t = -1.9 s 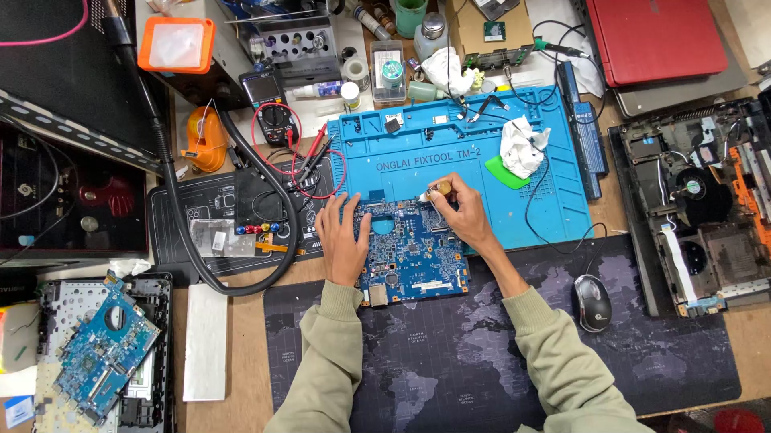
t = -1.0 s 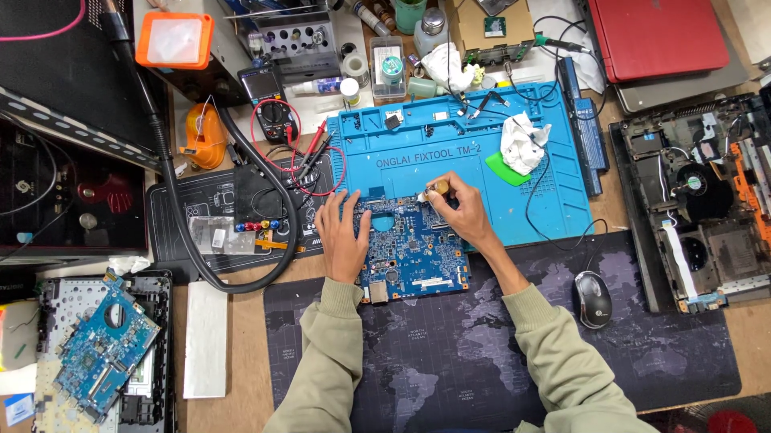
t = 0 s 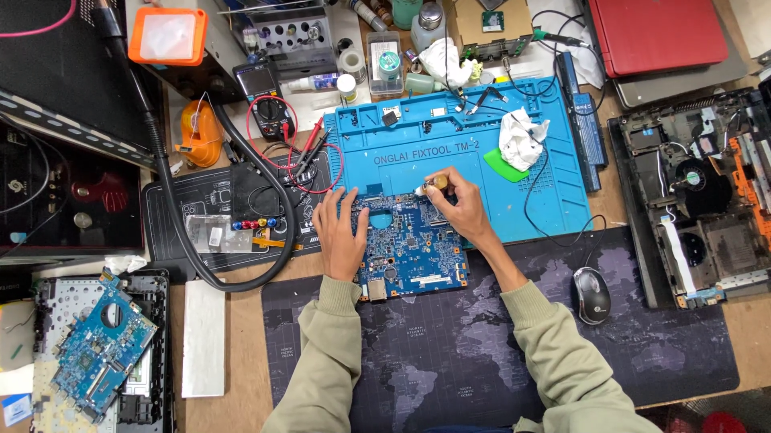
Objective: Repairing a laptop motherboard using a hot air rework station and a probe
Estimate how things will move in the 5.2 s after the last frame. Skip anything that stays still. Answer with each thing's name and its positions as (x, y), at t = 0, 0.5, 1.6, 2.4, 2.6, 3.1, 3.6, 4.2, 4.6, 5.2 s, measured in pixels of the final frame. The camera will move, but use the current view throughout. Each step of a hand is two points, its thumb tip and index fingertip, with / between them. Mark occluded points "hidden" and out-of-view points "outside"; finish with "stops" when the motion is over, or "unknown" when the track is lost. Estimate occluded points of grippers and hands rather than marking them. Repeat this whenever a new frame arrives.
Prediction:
small flux bottle with white needle cap: (435, 184) (437, 183) (449, 183) (401, 227) (396, 223) (389, 221) (393, 224) stops
left hand: (366, 210)/(357, 193) (365, 209)/(357, 192) (361, 209)/(356, 193) (403, 236)/(403, 221) (395, 228)/(399, 213) (389, 225)/(392, 208) (393, 228)/(398, 213) (397, 230)/(400, 215) stops
right hand: (430, 189)/(428, 180) (430, 189)/(428, 180) (431, 184)/(445, 173) (411, 241)/(432, 217) (408, 233)/(416, 195) (413, 228)/(408, 212) (431, 213)/(423, 206) (427, 213)/(421, 209) stops

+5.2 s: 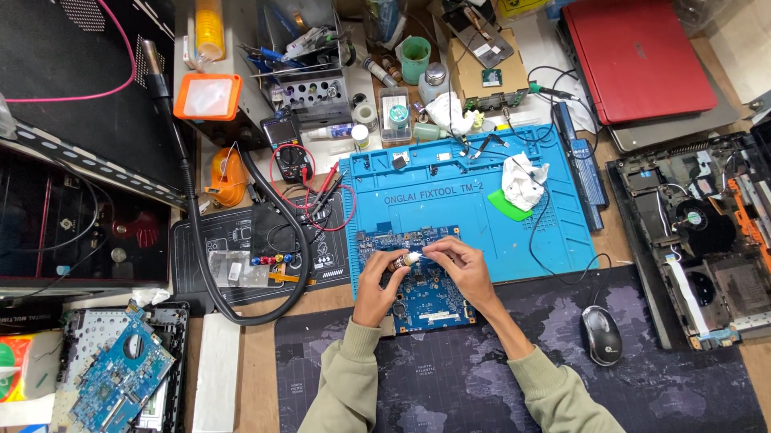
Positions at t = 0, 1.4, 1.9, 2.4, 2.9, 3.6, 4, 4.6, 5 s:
small flux bottle with white needle cap: (405, 260) (406, 260) (403, 262) (402, 267) (401, 263) (402, 264) (403, 264) (409, 264) (431, 254)
left hand: (406, 265)/(408, 249) (406, 265)/(408, 250) (404, 266)/(406, 252) (402, 266)/(405, 272) (405, 267)/(404, 256) (406, 268)/(406, 257) (406, 268)/(405, 258) (408, 271)/(410, 258) (408, 273)/(403, 250)
right hand: (431, 251)/(423, 249) (433, 251)/(424, 249) (430, 251)/(422, 251) (428, 254)/(421, 254) (432, 252)/(423, 248) (428, 254)/(420, 251) (425, 255)/(419, 254) (417, 265)/(415, 252) (423, 257)/(423, 247)

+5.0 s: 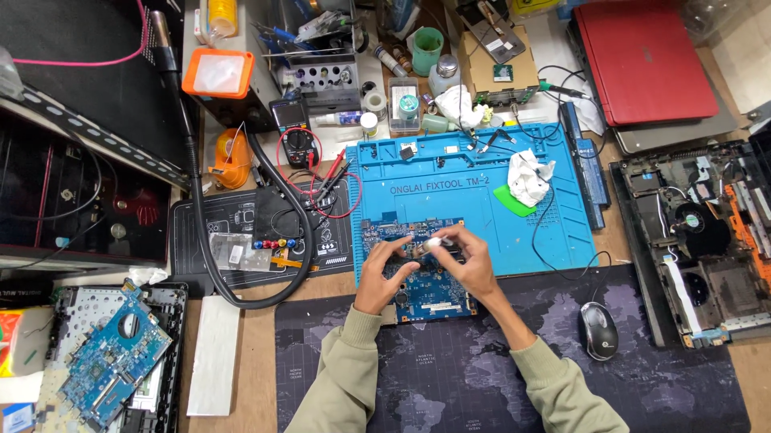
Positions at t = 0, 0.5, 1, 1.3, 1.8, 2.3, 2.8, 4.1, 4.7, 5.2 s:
small flux bottle with white needle cap: (438, 245) (451, 140) (439, 136) stops
black hot air gun with hose: (170, 77) (170, 77) (170, 77) (170, 77) (170, 77) (174, 104) (207, 70) (470, 261) (434, 274) (391, 235)
left hand: (416, 262)/(412, 239) (412, 257)/(411, 259) (379, 242)/(386, 260) (291, 216)/(299, 219) (195, 144)/(174, 132) (194, 126)/(181, 130) (215, 117)/(196, 113) (399, 304)/(382, 275) (449, 279)/(443, 258) (404, 240)/(404, 223)
right hand: (431, 247)/(431, 238) (441, 142)/(447, 136) (431, 166)/(441, 147) (397, 262)/(393, 259) (323, 283)/(310, 259) (325, 281)/(307, 262) (330, 292)/(312, 271) (477, 230)/(459, 222) (423, 290)/(432, 242) unknown

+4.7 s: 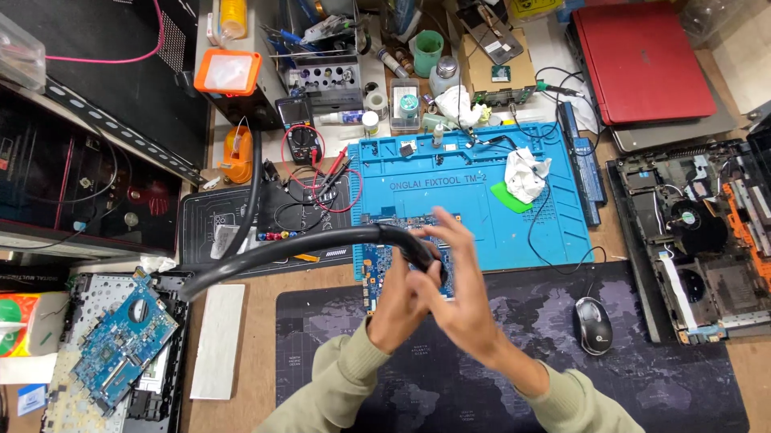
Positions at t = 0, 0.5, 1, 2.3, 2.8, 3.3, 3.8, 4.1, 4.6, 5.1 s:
black hot air gun with hose: (422, 257) (385, 221) (384, 220) (369, 236) (350, 216) (333, 213) (320, 197) (319, 203) (305, 244) (300, 256)
thin metal tweezers: hidden hidden hidden hidden hidden (303, 55) (305, 54) (350, 69) (479, 245) (483, 264)
left hand: (439, 266)/(435, 247) (398, 230)/(398, 213) (398, 230)/(399, 218) (389, 242)/(387, 232) (382, 215)/(374, 204) (371, 226)/(358, 213) (366, 225)/(352, 216) (360, 226)/(344, 218) (327, 246)/(304, 241) (314, 253)/(287, 248)

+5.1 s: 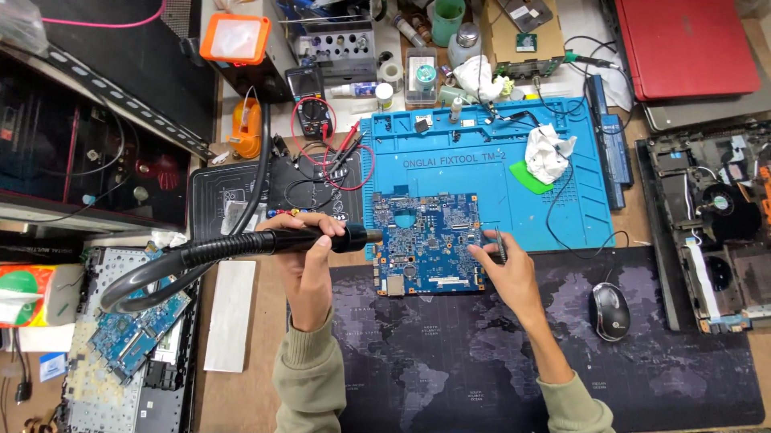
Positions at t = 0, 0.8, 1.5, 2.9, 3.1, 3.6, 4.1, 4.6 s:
black hot air gun with hose: (316, 239) (372, 213) (393, 180) (399, 171) (400, 170) (392, 177) (402, 172) (399, 175)
thin metal tweezers: (500, 247) (488, 232) (482, 203) (467, 187) stops
blue laptop motherboard: (428, 244) (409, 244) stops
left hand: (326, 233)/(298, 228) (380, 203)/(365, 195) (412, 180)/(407, 170) (416, 174)/(414, 171) (418, 173)/(417, 170) (412, 182)/(410, 182) (420, 178)/(417, 178) (416, 177)/(414, 179)
right hand: (471, 249)/(484, 237) (496, 247)/(481, 239) (474, 206)/(466, 201) (450, 196)/(452, 185) stops

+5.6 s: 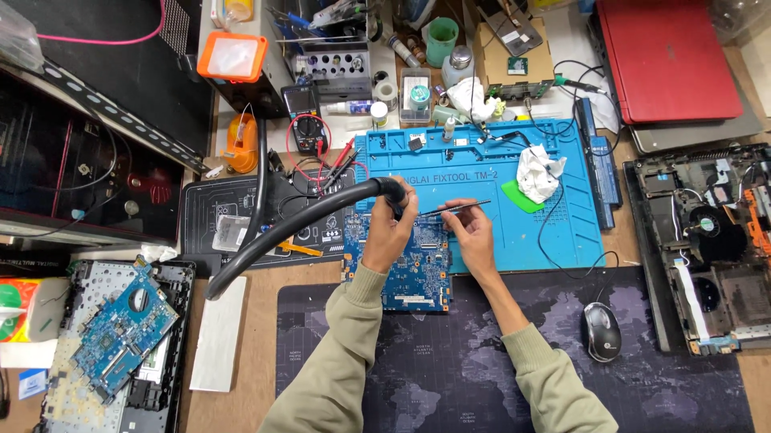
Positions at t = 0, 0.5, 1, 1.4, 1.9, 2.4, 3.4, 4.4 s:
black hot air gun with hose: (393, 194) (389, 193) (399, 194) (389, 191) (393, 191) (391, 187) (393, 182) (399, 174)
left hand: (412, 194)/(411, 194) (408, 196)/(405, 197) (417, 200)/(417, 198) (408, 199)/(407, 199) (412, 197)/(411, 195) (410, 190)/(408, 191) (412, 187)/(409, 190) (417, 187)/(408, 155)

